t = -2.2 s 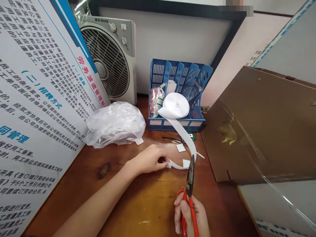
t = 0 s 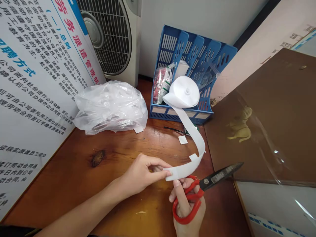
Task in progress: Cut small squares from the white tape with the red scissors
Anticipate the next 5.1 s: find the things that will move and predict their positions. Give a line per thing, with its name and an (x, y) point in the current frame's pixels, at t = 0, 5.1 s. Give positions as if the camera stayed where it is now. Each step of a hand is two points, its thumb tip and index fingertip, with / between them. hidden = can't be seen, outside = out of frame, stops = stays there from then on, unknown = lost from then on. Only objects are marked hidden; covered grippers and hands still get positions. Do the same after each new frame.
red-handled scissors: (201, 186) (241, 200)
small white tape square: (168, 174) (204, 174)
left hand: (172, 173)/(173, 170) (204, 178)/(206, 180)
right hand: (176, 179)/(183, 188) (214, 189)/(218, 194)

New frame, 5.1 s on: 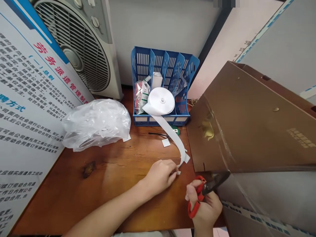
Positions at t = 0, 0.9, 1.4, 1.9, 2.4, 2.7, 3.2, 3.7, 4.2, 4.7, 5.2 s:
red-handled scissors: (204, 190) (165, 172) (168, 173) (167, 174) (176, 198) (159, 206) (152, 196) stops
small white tape square: (178, 172) (140, 175) (143, 174) (142, 174) (134, 166) (134, 168) (134, 170) stops
left hand: (177, 176)/(179, 177) (141, 173)/(138, 176) (144, 174)/(145, 170) (142, 172)/(143, 171) (134, 167)/(135, 164) (135, 168)/(136, 165) (135, 169)/(136, 168) stops
right hand: (184, 184)/(190, 187) (149, 170)/(158, 180) (149, 173)/(158, 181) (149, 173)/(157, 182) (159, 220)/(169, 208) (149, 222)/(157, 229) (140, 212)/(148, 214) (141, 215)/(149, 216) (141, 215)/(149, 215) (139, 214)/(148, 216) (139, 211)/(148, 216)

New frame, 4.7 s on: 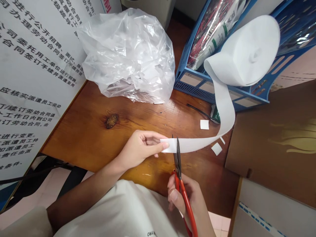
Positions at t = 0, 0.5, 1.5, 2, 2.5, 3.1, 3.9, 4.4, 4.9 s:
red-handled scissors: (179, 178) (178, 178) (177, 180) (178, 179) (219, 183) (229, 185) (221, 164) (229, 175) (228, 167)
small white tape square: (168, 145) (168, 146) (167, 147) (168, 145) (171, 106) (215, 161) (182, 156) (186, 153) (182, 148)
left hand: (170, 145)/(171, 142) (170, 147)/(171, 143) (171, 149)/(170, 144) (171, 145)/(169, 142) (169, 107)/(168, 106) (212, 160)/(215, 163) (184, 154)/(183, 148) (187, 152)/(187, 146) (185, 149)/(183, 141)
right hand: (166, 193)/(168, 190) (167, 190)/(168, 190) (163, 190)/(169, 193) (168, 181)/(171, 193) (201, 174)/(199, 181) (214, 177)/(205, 178) (194, 154)/(196, 165) (197, 156)/(201, 168) (194, 152)/(200, 165)

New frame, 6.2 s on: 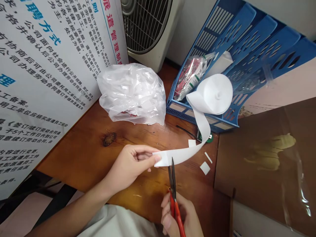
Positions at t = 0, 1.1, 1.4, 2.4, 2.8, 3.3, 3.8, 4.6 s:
red-handled scissors: (173, 196) (170, 192) (169, 193) (216, 210) (225, 220) (215, 196) (206, 165) (190, 181)
small white tape square: (159, 159) (159, 161) (158, 161) (187, 164) (215, 180) (178, 153) (164, 166) (154, 152)
left hand: (163, 157)/(164, 153) (162, 159)/(163, 158) (161, 161)/(162, 158) (183, 163)/(185, 164) (213, 179)/(212, 180) (180, 151)/(179, 151) (164, 162)/(162, 165) (157, 152)/(159, 147)
right hand: (160, 215)/(161, 208) (160, 197)/(162, 209) (158, 197)/(161, 209) (202, 206)/(190, 203) (209, 210)/(197, 206) (197, 184)/(189, 190) (178, 157)/(182, 168) (188, 194)/(189, 184)

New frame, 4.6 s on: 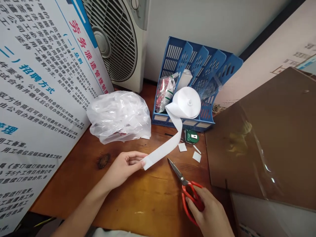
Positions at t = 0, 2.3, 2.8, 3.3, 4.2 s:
roll of white tape: (187, 103) (174, 147) (171, 146) stops
small white tape square: (147, 163) (85, 160) (120, 166) (128, 164) (130, 165)
left hand: (149, 162)/(151, 157) (88, 157)/(79, 147) (119, 163)/(118, 157) (125, 163)/(127, 158) (130, 163)/(132, 159)
right hand: (187, 197)/(188, 188) (168, 165)/(171, 146) (173, 149)/(173, 147) (170, 145)/(177, 151) (166, 150)/(173, 146)

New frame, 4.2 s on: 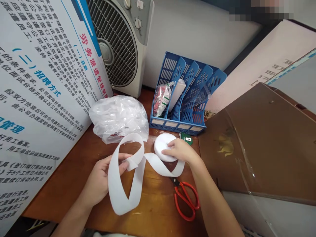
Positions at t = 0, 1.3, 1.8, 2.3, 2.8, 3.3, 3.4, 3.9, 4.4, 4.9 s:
roll of white tape: (166, 147) (203, 166) (201, 163) (233, 113) (182, 106) (178, 107) stops
small white tape square: (130, 164) hidden hidden hidden hidden hidden hidden (136, 159) (137, 162) (138, 166)
left hand: (130, 161)/(131, 159) (126, 156)/(126, 144) (130, 162)/(133, 153) (133, 162)/(136, 151) (136, 168)/(141, 155) (135, 164)/(141, 154) (134, 165)/(142, 154) (133, 158)/(139, 155) (137, 160)/(140, 155) (140, 163)/(141, 157)
right hand: (162, 152)/(168, 148) (202, 175)/(219, 180) (206, 129)/(212, 127) (209, 132)/(214, 131) (176, 109)/(180, 113) (178, 108)/(178, 111) (179, 109)/(179, 108) (161, 171)/(159, 169) (142, 199)/(140, 195) (155, 163)/(158, 155)

